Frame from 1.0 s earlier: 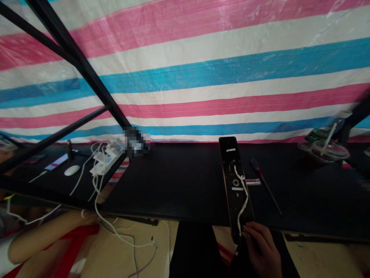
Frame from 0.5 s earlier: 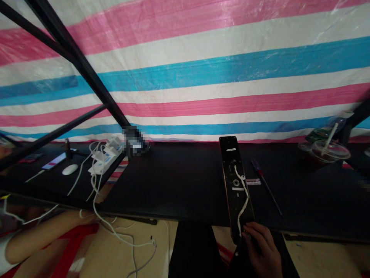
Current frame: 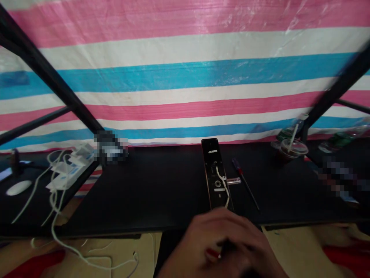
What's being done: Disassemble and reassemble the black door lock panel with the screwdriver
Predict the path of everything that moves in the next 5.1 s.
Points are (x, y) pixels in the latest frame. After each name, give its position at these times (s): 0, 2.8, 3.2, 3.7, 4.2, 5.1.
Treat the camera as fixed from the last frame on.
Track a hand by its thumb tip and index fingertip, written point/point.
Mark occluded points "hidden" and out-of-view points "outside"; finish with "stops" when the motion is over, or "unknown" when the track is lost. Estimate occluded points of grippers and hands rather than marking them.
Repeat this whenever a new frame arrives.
screwdriver with purple and red handle: (245, 181) (276, 226) (285, 161) (240, 126) (239, 126) (242, 125)
left hand: (226, 224)/(235, 219) (221, 242)/(230, 246) (210, 192)/(201, 176) (214, 189)/(206, 176) stops
right hand: (236, 234)/(233, 222) (260, 226)/(256, 221) (262, 158)/(259, 158) (228, 131)/(226, 133) stops

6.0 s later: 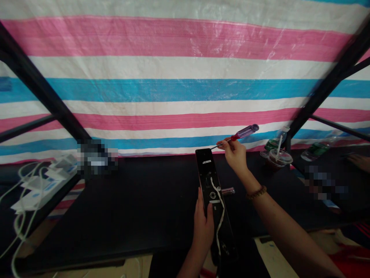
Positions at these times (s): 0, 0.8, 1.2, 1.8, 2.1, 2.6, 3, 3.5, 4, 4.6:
screwdriver with purple and red handle: (235, 137) (228, 134) (230, 139) (223, 133) (224, 133) (219, 130) (221, 132) (221, 132) (233, 141) (279, 244)
left hand: (209, 203)/(201, 188) (208, 202)/(200, 188) (208, 203)/(201, 188) (209, 203)/(201, 188) (208, 204)/(201, 189) (209, 204)/(201, 189) (209, 204)/(201, 189) (209, 205)/(201, 189) (204, 203)/(200, 188) (178, 195)/(181, 189)
right hand: (223, 141)/(222, 143) (217, 140)/(217, 143) (215, 143)/(215, 145) (213, 137)/(213, 143) (212, 136)/(213, 141) (211, 139)/(213, 142) (209, 139)/(214, 143) (211, 140)/(214, 143) (220, 144)/(221, 147) (270, 234)/(262, 235)

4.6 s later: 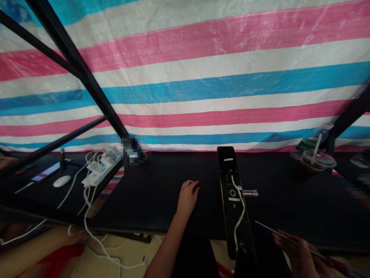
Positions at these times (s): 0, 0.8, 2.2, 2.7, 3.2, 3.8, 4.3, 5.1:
screwdriver with purple and red handle: (309, 251) (306, 243) hidden (294, 245) (272, 201) (247, 189) (264, 188) (265, 201)
left hand: (198, 187)/(201, 182) (197, 190)/(199, 186) (234, 237)/(228, 235) (248, 265)/(246, 254) (226, 200)/(222, 190) (226, 202)/(222, 191) (226, 202)/(222, 190) (225, 186)/(222, 179)
right hand: (298, 239)/(287, 238) (286, 230)/(275, 228) unknown

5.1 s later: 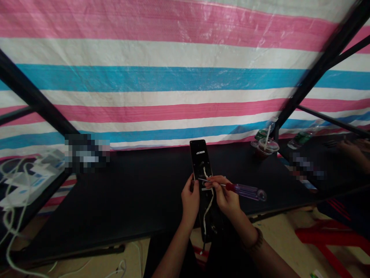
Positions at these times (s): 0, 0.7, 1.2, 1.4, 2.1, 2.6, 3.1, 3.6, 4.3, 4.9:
screwdriver with purple and red handle: (230, 187) (247, 187) (234, 188) (226, 187) (203, 174) (202, 178) (191, 189) (234, 179) (222, 177) (198, 172)
left hand: (198, 179)/(196, 173) (199, 194)/(202, 195) (196, 187)/(193, 178) (198, 187)/(195, 178) stops
right hand: (215, 183)/(209, 185) (235, 186)/(227, 189) (217, 184)/(211, 186) (210, 184)/(205, 184) (197, 178)/(192, 178) (200, 180)/(193, 177) (207, 181)/(200, 174) (214, 178)/(208, 176) (205, 179)/(199, 180) (192, 179)/(190, 180)

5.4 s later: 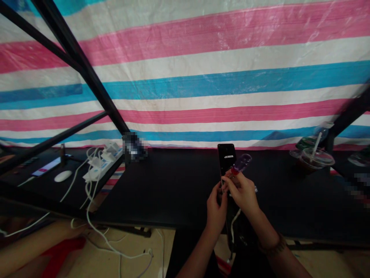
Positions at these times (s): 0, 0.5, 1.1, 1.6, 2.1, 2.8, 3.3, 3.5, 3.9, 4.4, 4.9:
screwdriver with purple and red handle: (235, 171) (238, 175) (232, 172) (235, 173) (234, 175) (245, 174) (235, 175) (236, 173) (229, 173) (240, 174) (275, 196)
left hand: (226, 192)/(223, 183) (225, 192)/(222, 182) (226, 192)/(223, 182) (225, 192)/(223, 183) (161, 152)/(157, 151) (215, 174)/(214, 169) (224, 184)/(221, 175) (224, 185)/(220, 175) (224, 185)/(222, 176) (225, 187)/(225, 177) (227, 193)/(229, 181)
right hand: (223, 178)/(223, 176) (225, 177)/(226, 175) (227, 178)/(223, 175) (227, 176)/(225, 176) (224, 178)/(225, 179) (229, 178)/(229, 177) (224, 179)/(225, 174) (226, 177)/(225, 178) (225, 180)/(223, 179) (227, 177)/(228, 177) (268, 186)/(262, 190)

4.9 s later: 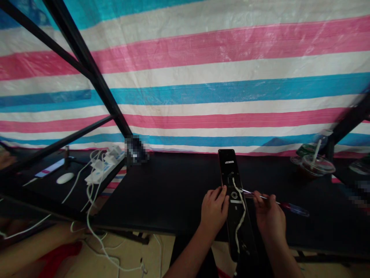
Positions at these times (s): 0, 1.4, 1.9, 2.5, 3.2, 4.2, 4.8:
screwdriver with purple and red handle: (276, 203) (256, 187) (257, 189) (257, 188) (289, 184) (253, 194) (236, 182)
left hand: (229, 199)/(230, 186) (226, 188)/(225, 182) (212, 181)/(216, 180) (180, 168)/(181, 167) (226, 188)/(225, 185) (226, 189)/(224, 183) (225, 189)/(221, 178)
right hand: (270, 192)/(264, 196) (255, 189)/(254, 187) (255, 189)/(255, 188) (255, 189)/(254, 188) (273, 185)/(271, 189) (241, 191)/(234, 194) (229, 187)/(223, 190)

